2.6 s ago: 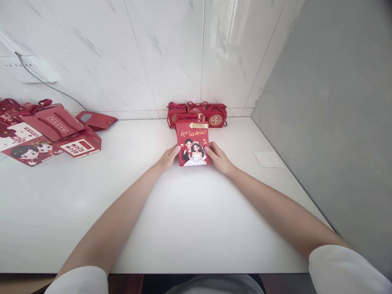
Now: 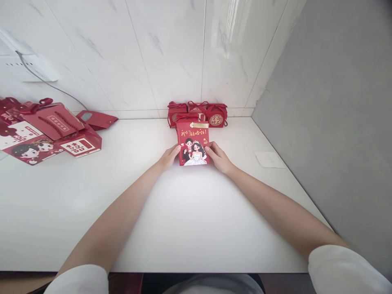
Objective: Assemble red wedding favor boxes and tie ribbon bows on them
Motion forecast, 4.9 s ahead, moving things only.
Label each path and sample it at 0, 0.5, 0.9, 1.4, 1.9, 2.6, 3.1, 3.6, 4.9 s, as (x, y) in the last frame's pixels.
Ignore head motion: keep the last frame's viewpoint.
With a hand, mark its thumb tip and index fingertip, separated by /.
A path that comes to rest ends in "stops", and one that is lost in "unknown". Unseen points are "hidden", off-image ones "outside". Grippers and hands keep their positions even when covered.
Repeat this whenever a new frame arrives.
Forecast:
left hand: (181, 145)/(188, 145) (181, 145)/(188, 145) (181, 145)/(188, 145) (181, 145)/(188, 145) (181, 145)/(188, 145) (181, 145)/(188, 144) (181, 145)/(188, 144) (181, 145)/(188, 145) (194, 156)/(189, 140)
right hand: (206, 147)/(205, 149) (206, 147)/(205, 150) (206, 147)/(205, 150) (206, 147)/(205, 149) (206, 147)/(205, 149) (206, 147)/(205, 149) (206, 147)/(205, 150) (206, 147)/(205, 149) (201, 158)/(209, 134)

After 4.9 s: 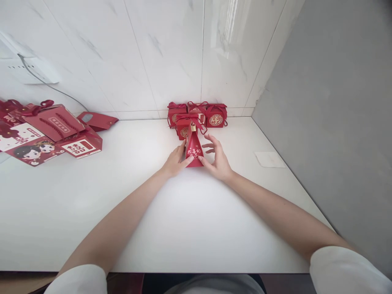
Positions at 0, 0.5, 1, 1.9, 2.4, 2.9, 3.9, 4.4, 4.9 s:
red bride-and-groom favor box: (194, 149) (194, 149) (195, 148) (195, 147) (193, 145) stops
left hand: (194, 157)/(189, 140) (188, 160)/(193, 142) (188, 158)/(191, 141) (189, 157)/(191, 141) (178, 144)/(184, 138) (177, 144)/(187, 143) (181, 145)/(185, 140) (182, 146)/(185, 141) (179, 143)/(186, 140)
right hand: (200, 159)/(208, 134) (198, 159)/(206, 135) (199, 158)/(201, 138) (200, 157)/(200, 139) (201, 152)/(204, 150) (203, 150)/(205, 142) (202, 150)/(202, 141) (204, 149)/(207, 152) (204, 149)/(205, 151)

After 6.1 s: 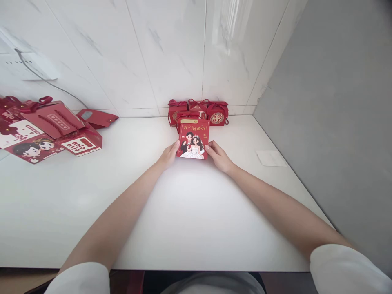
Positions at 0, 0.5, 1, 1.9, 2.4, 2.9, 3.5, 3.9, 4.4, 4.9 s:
left hand: (180, 140)/(186, 142) (179, 140)/(178, 129) (182, 147)/(184, 134) (180, 146)/(183, 133) (178, 145)/(192, 142) (179, 151)/(197, 145) (190, 156)/(191, 139) (191, 160)/(190, 135) stops
right hand: (205, 146)/(207, 150) (196, 171)/(208, 131) (204, 154)/(208, 134) (204, 149)/(210, 131) (209, 150)/(206, 136) (200, 164)/(194, 153) unknown

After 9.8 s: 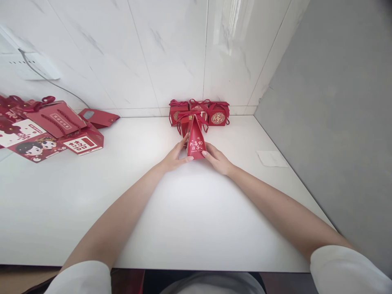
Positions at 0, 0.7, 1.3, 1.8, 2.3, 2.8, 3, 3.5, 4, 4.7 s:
left hand: (193, 159)/(189, 133) (193, 159)/(190, 133) (193, 159)/(190, 133) (193, 159)/(190, 134) (192, 158)/(189, 134) (185, 153)/(190, 138) (190, 162)/(190, 137) (189, 152)/(185, 132) (184, 149)/(188, 140) (188, 151)/(188, 145)

